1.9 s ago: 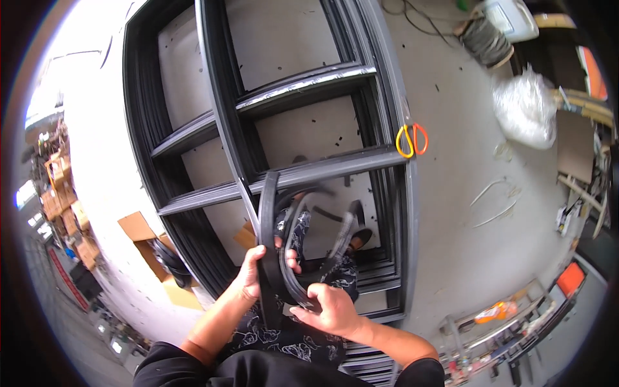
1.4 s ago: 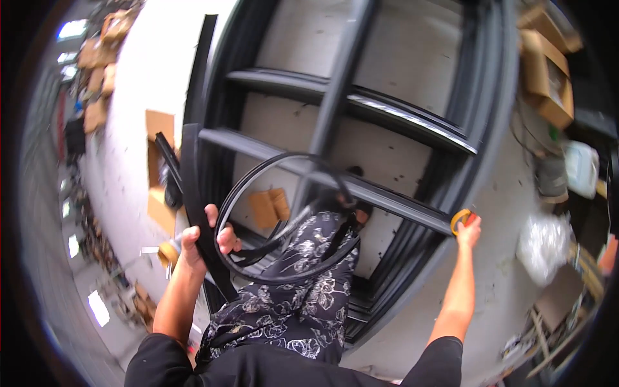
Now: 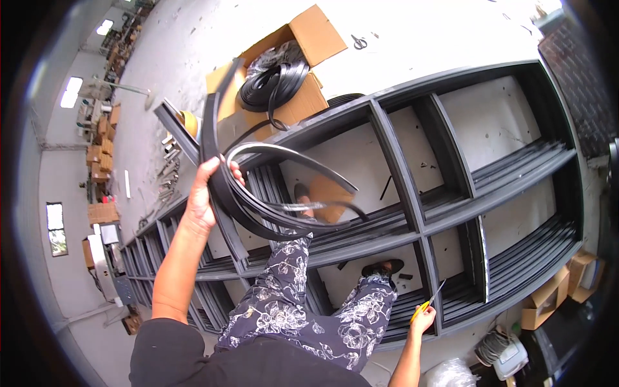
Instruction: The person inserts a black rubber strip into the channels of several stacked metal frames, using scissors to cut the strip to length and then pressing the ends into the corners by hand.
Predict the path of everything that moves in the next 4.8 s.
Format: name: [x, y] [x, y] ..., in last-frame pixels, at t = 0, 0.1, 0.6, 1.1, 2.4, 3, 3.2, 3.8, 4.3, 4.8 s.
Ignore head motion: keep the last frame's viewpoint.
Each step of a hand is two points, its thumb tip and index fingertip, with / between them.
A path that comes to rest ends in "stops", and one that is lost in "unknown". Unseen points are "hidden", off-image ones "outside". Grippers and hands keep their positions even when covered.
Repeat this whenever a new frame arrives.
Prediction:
scissors with yellow and orange handles: [426, 306] [423, 300] [409, 216] [379, 125] [367, 107] stops
flat cardboard piece: [331, 198] [331, 198] [331, 198] [331, 198] [321, 196] [332, 230] [327, 262] hidden hidden hidden
long black rubber strip: [221, 184] [216, 176] [186, 184] [206, 204] [238, 223] [215, 162] [227, 168] [238, 173] [245, 180] [261, 189]
bunch of short black rubber strips: [213, 160] [199, 142] [162, 149] [187, 172] [235, 241] [212, 151] [221, 147] [206, 154] [226, 181] [210, 204]
left hand: [216, 158]/[223, 161] [214, 162]/[222, 164] [187, 177]/[195, 179] [206, 197]/[214, 200] [237, 223]/[242, 226] [221, 157]/[224, 158] [239, 161]/[240, 160] [248, 168]/[249, 166] [251, 174]/[258, 171] [269, 186]/[273, 181]
right hand: [418, 308]/[426, 307] [414, 303]/[425, 301] [402, 214]/[418, 202] [371, 125]/[386, 123] [338, 196]/[346, 192] [350, 223]/[351, 223] [345, 256]/[346, 257] [333, 258]/[339, 256] [313, 218]/[316, 216] [305, 208]/[307, 206]

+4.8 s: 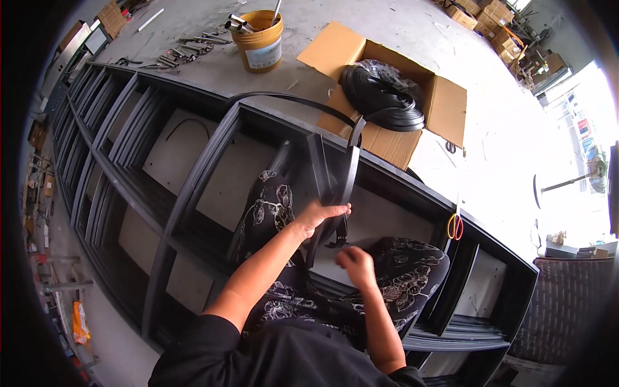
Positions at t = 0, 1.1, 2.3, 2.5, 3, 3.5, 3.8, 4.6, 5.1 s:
long black rubber strip: [327, 198] [312, 158] [330, 190] [333, 194] [391, 194] [407, 203] [400, 208] hidden hidden
bunch of short black rubber strips: [345, 189] [375, 215] [338, 253] stops
left hand: [347, 209]/[350, 204] [310, 146]/[318, 164] [339, 185]/[349, 198] [339, 187]/[350, 199] [402, 200]/[402, 187] [432, 205]/[436, 187] [428, 207]/[434, 193] stops
right hand: [340, 255]/[341, 254] [365, 224]/[371, 222] [349, 219]/[351, 214] [336, 228]/[333, 224] [379, 200]/[375, 190] [402, 209]/[395, 198] [397, 196]/[395, 184] [387, 198]/[388, 189] [400, 201]/[400, 191]

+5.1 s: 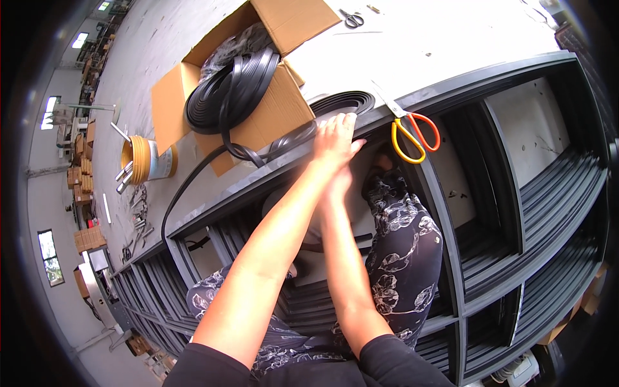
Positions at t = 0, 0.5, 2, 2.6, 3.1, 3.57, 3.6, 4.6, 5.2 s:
long black rubber strip: hidden hidden [298, 191] [287, 198] [251, 229] [274, 229] [279, 228] [247, 183] [249, 185]
left hand: [366, 141]/[352, 117] [372, 136]/[353, 123] [357, 145]/[338, 127] [267, 206]/[260, 200] [245, 240]/[231, 230] [241, 243]/[245, 237] [243, 242]/[247, 236] [212, 213]/[207, 203] [211, 215]/[207, 206]
right hand: [337, 157]/[328, 147] [321, 180]/[308, 174] [291, 200]/[282, 204] [277, 203]/[272, 203] [261, 205]/[256, 214] [336, 172]/[339, 165] [339, 182]/[343, 175] [304, 167]/[311, 164] [321, 159]/[326, 161]

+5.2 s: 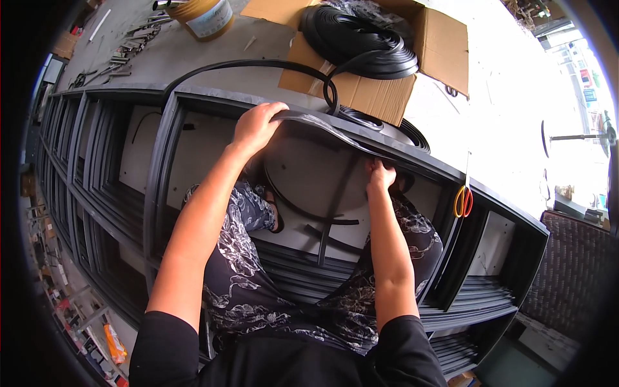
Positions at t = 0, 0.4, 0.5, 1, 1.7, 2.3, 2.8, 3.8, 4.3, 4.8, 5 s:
long black rubber strip: [324, 126] [326, 124] [325, 125] [325, 123] [325, 126] [332, 145] [328, 157] [323, 134] [320, 141] [324, 136] [332, 140]
left hand: [282, 120]/[286, 109] [282, 118]/[286, 106] [281, 119]/[285, 107] [284, 114]/[288, 104] [278, 117]/[284, 107] [278, 156]/[279, 142] [271, 170]/[279, 155] [289, 137]/[279, 137] [282, 136]/[273, 135] stops
right hand: [378, 156]/[378, 160] [372, 154]/[377, 157] [370, 154]/[375, 157] [348, 148]/[353, 147] [339, 149]/[342, 150] [408, 167]/[418, 147] [398, 163]/[406, 144] [376, 156]/[389, 143] [351, 147]/[365, 134] [376, 154]/[388, 140] [400, 165]/[409, 148]

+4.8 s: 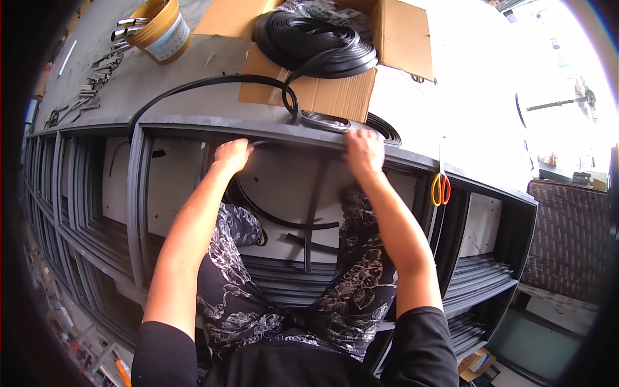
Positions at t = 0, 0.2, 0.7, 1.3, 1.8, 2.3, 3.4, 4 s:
long black rubber strip: [290, 144] [299, 147] [304, 150] [320, 154] [293, 146] [287, 146] [291, 145] [269, 145]
left hand: [251, 150]/[242, 149] [252, 150]/[243, 149] [245, 150]/[236, 149] [250, 152]/[243, 150] [255, 150]/[248, 148] [254, 150]/[246, 149] [251, 148]/[244, 148] [229, 154]/[231, 145]
right hand: [345, 155]/[354, 139] [370, 162]/[377, 143] [385, 155]/[387, 145] [404, 163]/[405, 153] [349, 157]/[360, 139] [331, 153]/[346, 137] [344, 155]/[350, 137] [389, 164]/[395, 143]

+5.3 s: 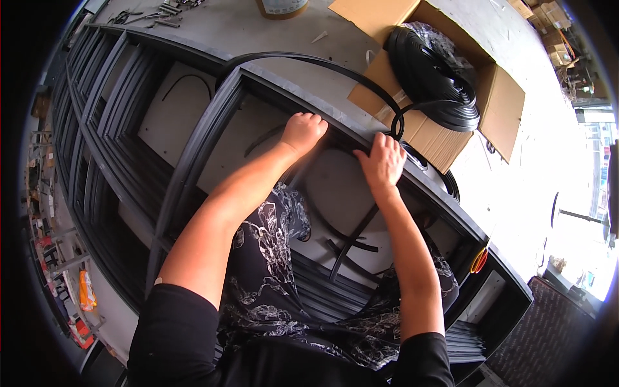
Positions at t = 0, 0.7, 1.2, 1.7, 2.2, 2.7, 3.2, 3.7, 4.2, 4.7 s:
long black rubber strip: [340, 141] [340, 138] [342, 136] [332, 130] [334, 131] [334, 130] [334, 130] [334, 130] [334, 130] [319, 122]
left hand: [320, 128]/[318, 128] [316, 125]/[315, 124] [278, 103]/[264, 104] [269, 91]/[261, 96] [272, 91]/[264, 89] [271, 92]/[265, 90] [272, 91]/[266, 92] [273, 89]/[268, 89] [263, 84]/[266, 84] [265, 87]/[265, 84]
right hand: [361, 149]/[378, 140] [354, 142]/[369, 133] [423, 194]/[435, 180] stops

